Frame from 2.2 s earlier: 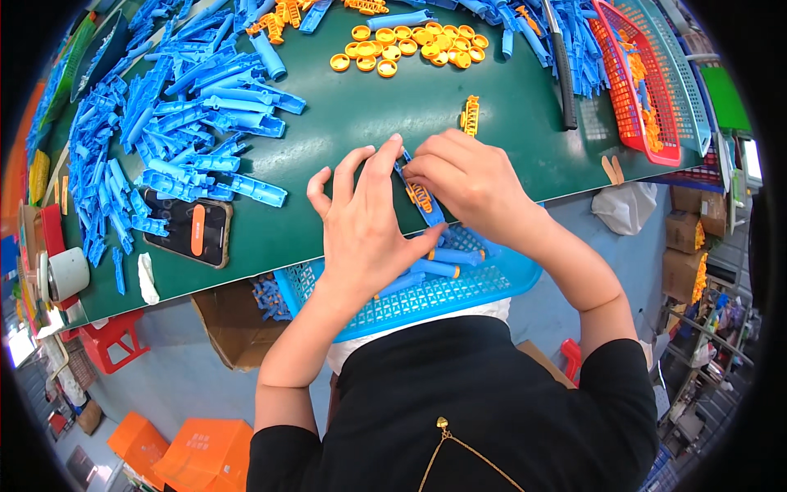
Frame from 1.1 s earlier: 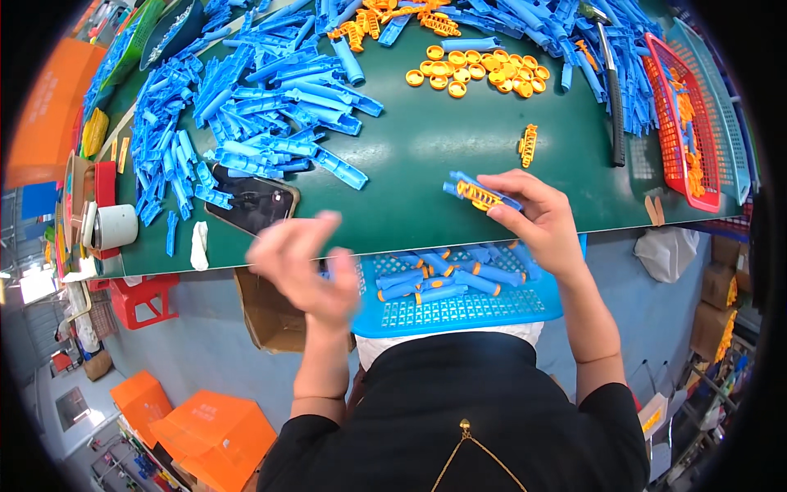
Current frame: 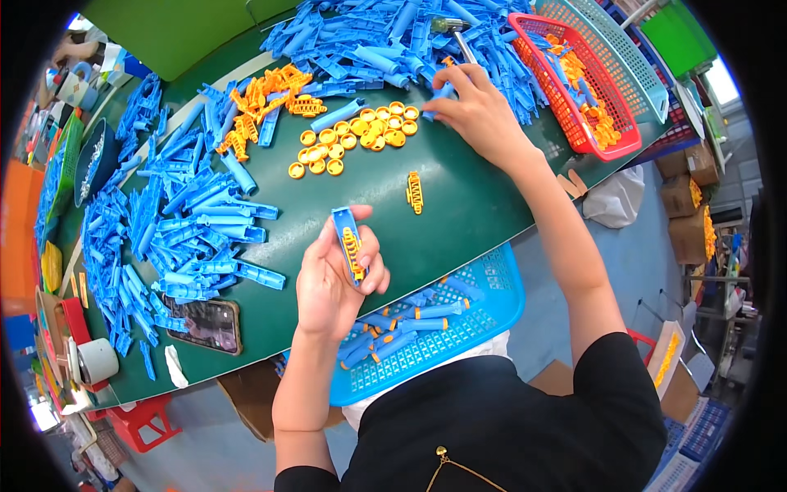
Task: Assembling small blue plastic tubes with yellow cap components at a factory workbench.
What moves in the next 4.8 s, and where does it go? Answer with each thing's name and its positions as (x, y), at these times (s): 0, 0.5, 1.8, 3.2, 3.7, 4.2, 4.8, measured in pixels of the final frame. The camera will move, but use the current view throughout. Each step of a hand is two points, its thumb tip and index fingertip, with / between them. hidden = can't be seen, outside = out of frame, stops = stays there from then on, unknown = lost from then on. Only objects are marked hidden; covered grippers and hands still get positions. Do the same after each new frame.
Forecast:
blue tube half-shell: (349, 244) (360, 248) (356, 253) (340, 265) (353, 289) (307, 289) (288, 258)
yellow ribbed insert: (353, 252) (366, 253) (358, 248) (347, 264) (363, 284) (314, 280) (290, 251)
blue tube cover half: (438, 101) (438, 122) (357, 241) (340, 257) (348, 283) (301, 283) (289, 253)
left hand: (335, 228)/(366, 209) (335, 234)/(354, 207) (347, 246)/(338, 225) (349, 280)/(318, 244) (384, 290)/(352, 279) (331, 279)/(292, 277) (272, 261)/(288, 242)
right hand: (445, 116)/(432, 106) (445, 130)/(434, 118) (371, 254)/(356, 227) (365, 292)/(364, 248) (381, 272)/(372, 246) (332, 256)/(323, 237) (348, 177)/(347, 167)

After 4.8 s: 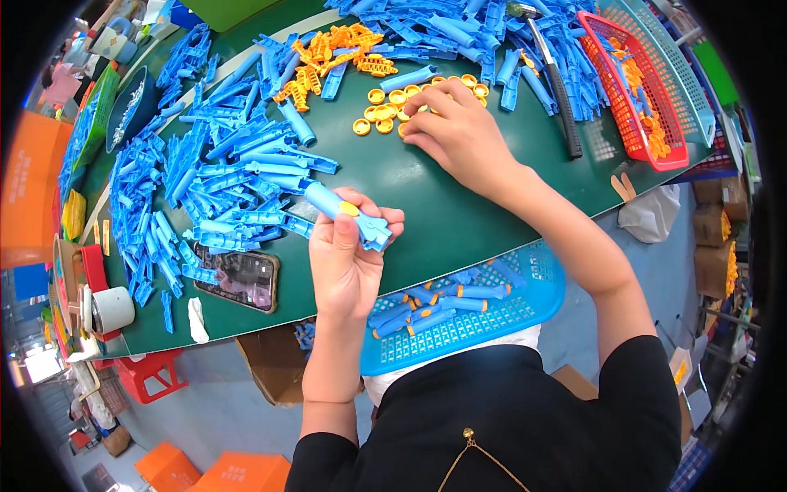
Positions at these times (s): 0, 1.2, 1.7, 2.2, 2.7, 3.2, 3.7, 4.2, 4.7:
blue tube half-shell: (347, 216) (399, 236) (410, 245) (423, 256) hidden hidden hidden hidden hidden
blue tube cover half: (348, 212) hidden hidden (422, 253) hidden hidden hidden hidden hidden
round yellow cap: (406, 129) (402, 232) (407, 238) (429, 228) hidden hidden hidden hidden hidden
blue tube half-shell: (296, 225) (296, 225) (296, 225) (296, 225) (371, 208) (385, 217) (392, 224) (396, 224) (399, 228)
yellow ribbed insert: (375, 65) (375, 65) (375, 65) (375, 65) (370, 65) (413, 161) (418, 185) (420, 197) (395, 228)
left hand: (330, 217)/(347, 200) (411, 246)/(400, 214) (395, 223)/(413, 197) (395, 245)/(405, 211) (384, 237)/(404, 207) (399, 241)/(360, 178) (408, 252)/(373, 184) (414, 253)/(375, 184) (415, 252)/(378, 182)
right hand: (410, 144)/(411, 134) (411, 247)/(401, 220) (418, 245)/(408, 228) (431, 256)/(420, 230) (387, 78)/(387, 68) (423, 154)/(406, 136) (426, 193)/(415, 172) (433, 196)/(427, 189) (400, 213)/(397, 204)

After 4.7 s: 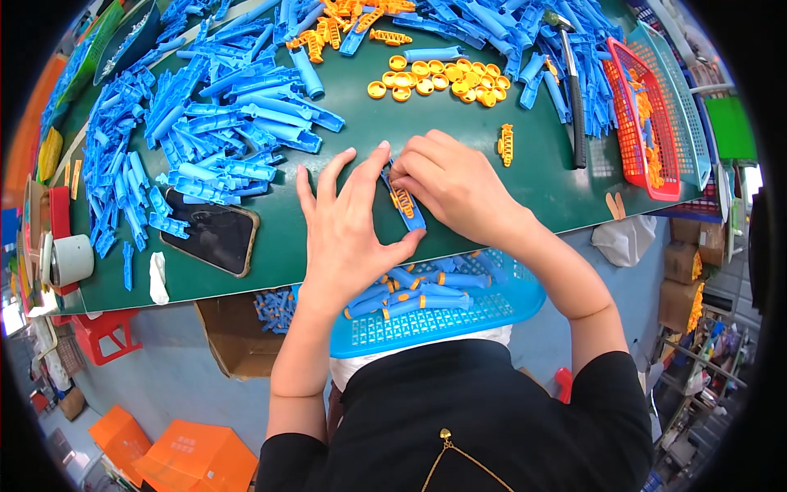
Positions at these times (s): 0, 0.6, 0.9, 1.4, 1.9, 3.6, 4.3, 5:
blue tube half-shell: (406, 200) (422, 234) (453, 248) (427, 184) (426, 201) (421, 217) (453, 231) (381, 200)
yellow ribbed insert: (402, 199) (418, 237) (460, 255) (442, 191) (444, 206) (448, 208) (476, 226) (403, 198)
blue tube cover half: (531, 68) (531, 68) (531, 68) (479, 170) (475, 183) (410, 211) (435, 229) (368, 194)
left hand: (410, 230)/(390, 148) (418, 255)/(406, 214) (436, 261)/(445, 242) (381, 164)/(413, 148) (397, 187)/(404, 159) (420, 220)/(398, 188) (437, 238)/(433, 203) (396, 215)/(358, 173)
right hand: (404, 186)/(404, 176) (417, 246)/(411, 228) (514, 158)/(510, 143) (488, 177)/(475, 148) (477, 209)/(474, 175) (431, 236)/(435, 197) (455, 231)/(452, 212) (422, 175)/(412, 172)

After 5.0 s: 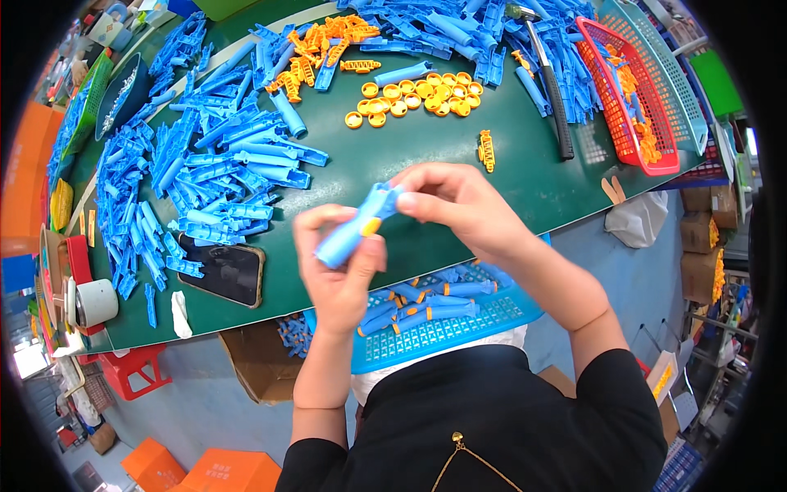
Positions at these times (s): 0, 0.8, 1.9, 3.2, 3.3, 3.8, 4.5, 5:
blue tube half-shell: (358, 229) (406, 222) hidden hidden hidden hidden hidden hidden
blue tube cover half: (353, 223) (405, 219) hidden hidden hidden hidden hidden hidden
round yellow cap: hidden (415, 169) (407, 220) hidden hidden hidden hidden hidden
blue tube half-shell: hidden hidden hidden (311, 152) (332, 167) (407, 218) stops
blue tube half-shell: hidden hidden hidden (329, 122) (329, 122) (329, 122) (334, 125) (366, 217)
yellow ribbed insert: hidden hidden hidden (413, 143) (435, 189) (426, 192) (444, 199) (462, 169)
left hand: (380, 239)/(342, 204) (414, 225)/(403, 209) (402, 216)/(430, 220) (320, 158)/(295, 161) (339, 194)/(315, 200) (385, 264)/(348, 258) (327, 150)/(322, 138) (359, 234)/(354, 217)
right hand: (401, 197)/(394, 195) (425, 172)/(416, 155) (414, 234)/(420, 213) (415, 117)/(406, 109) (445, 175)/(425, 167) (432, 181)/(433, 175) (455, 181)/(460, 178) (446, 170)/(455, 157)

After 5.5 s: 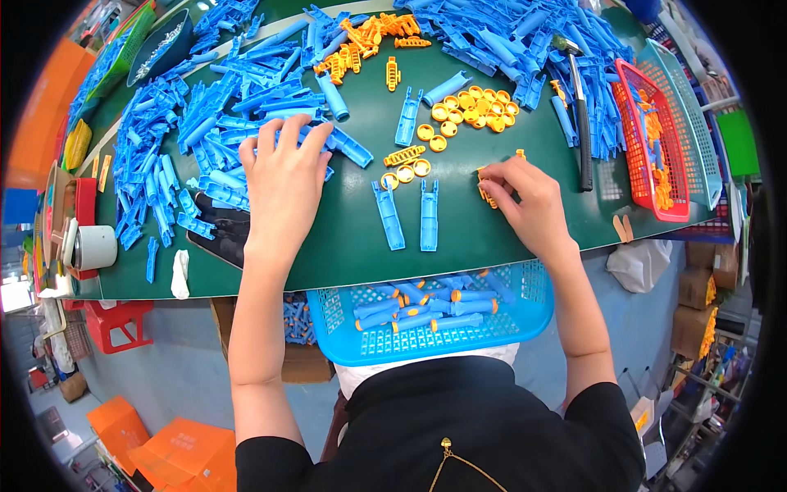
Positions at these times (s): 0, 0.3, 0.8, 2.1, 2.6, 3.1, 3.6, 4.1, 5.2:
blue tube half-shell: (429, 216) (429, 216) (437, 191) (544, 174) stops
blue tube half-shell: (390, 216) (390, 216) (390, 202) (522, 149) stops
yellow ribbed insert: (487, 189) (493, 196) (403, 259) (421, 220) (425, 232) (405, 255) (408, 208) (372, 192) hidden
blue tube half-shell: hidden hidden hidden (423, 228) (431, 240) (412, 246) (412, 191) (366, 184) (404, 207)
blue tube cover half: (446, 87) (446, 87) (446, 87) (446, 87) (446, 87) (446, 87) (432, 78) (444, 230) (411, 198)
left hand: (320, 156)/(323, 132) (315, 175)/(314, 150) (335, 182)/(310, 145) (426, 257)/(411, 184) (446, 263)/(427, 205) (413, 263)/(404, 238) (388, 193)/(434, 190) (344, 179)/(376, 161) (408, 207)/(404, 181)
right hand: (487, 185)/(492, 176) (492, 184)/(495, 176) (411, 249)/(408, 243) (422, 199)/(426, 196) (425, 243)/(412, 235) (452, 219)/(442, 215) (449, 84)/(439, 73) (462, 244)/(441, 223) (424, 223)/(416, 187)

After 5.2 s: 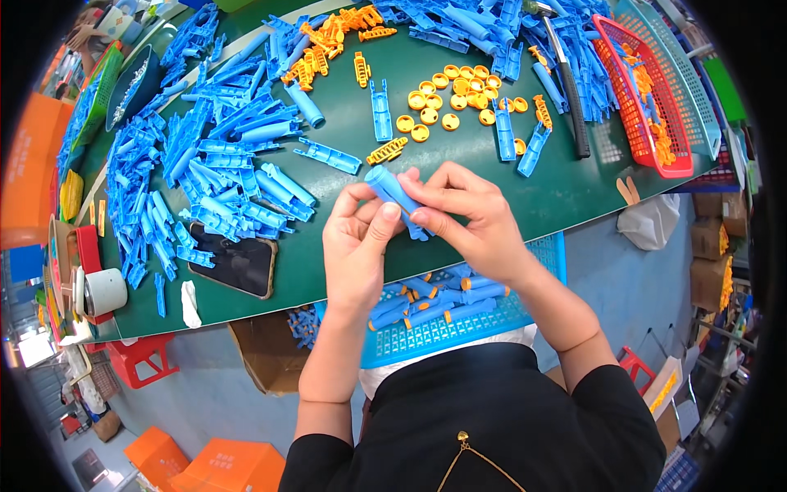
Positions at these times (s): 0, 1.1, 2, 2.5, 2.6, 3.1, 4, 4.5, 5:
blue tube half-shell: (392, 207) (389, 219) (398, 231) (405, 232) (417, 227) (427, 218) (420, 217) hidden hidden
blue tube cover half: (396, 197) (392, 211) (397, 224) (406, 226) (417, 222) (425, 214) (416, 214) hidden hidden
round yellow cap: (421, 133) (421, 133) (421, 133) (421, 133) (416, 131) (448, 173) (428, 215) (432, 217) (435, 220)
left hand: (395, 206)/(388, 179) (398, 230)/(357, 211) (414, 238)/(385, 225) (420, 234)/(396, 212) (429, 227)/(419, 209) (434, 224)/(429, 204) (426, 241)/(432, 203) (414, 207)/(449, 217) (418, 209)/(454, 202)
right hand: (415, 220)/(400, 184) (419, 231)/(426, 179) (442, 206)/(432, 195) (427, 145)/(427, 127) (420, 141)/(428, 127) (456, 174)/(474, 167) (421, 235)/(448, 203) (428, 234)/(452, 205) (427, 240)/(438, 206)

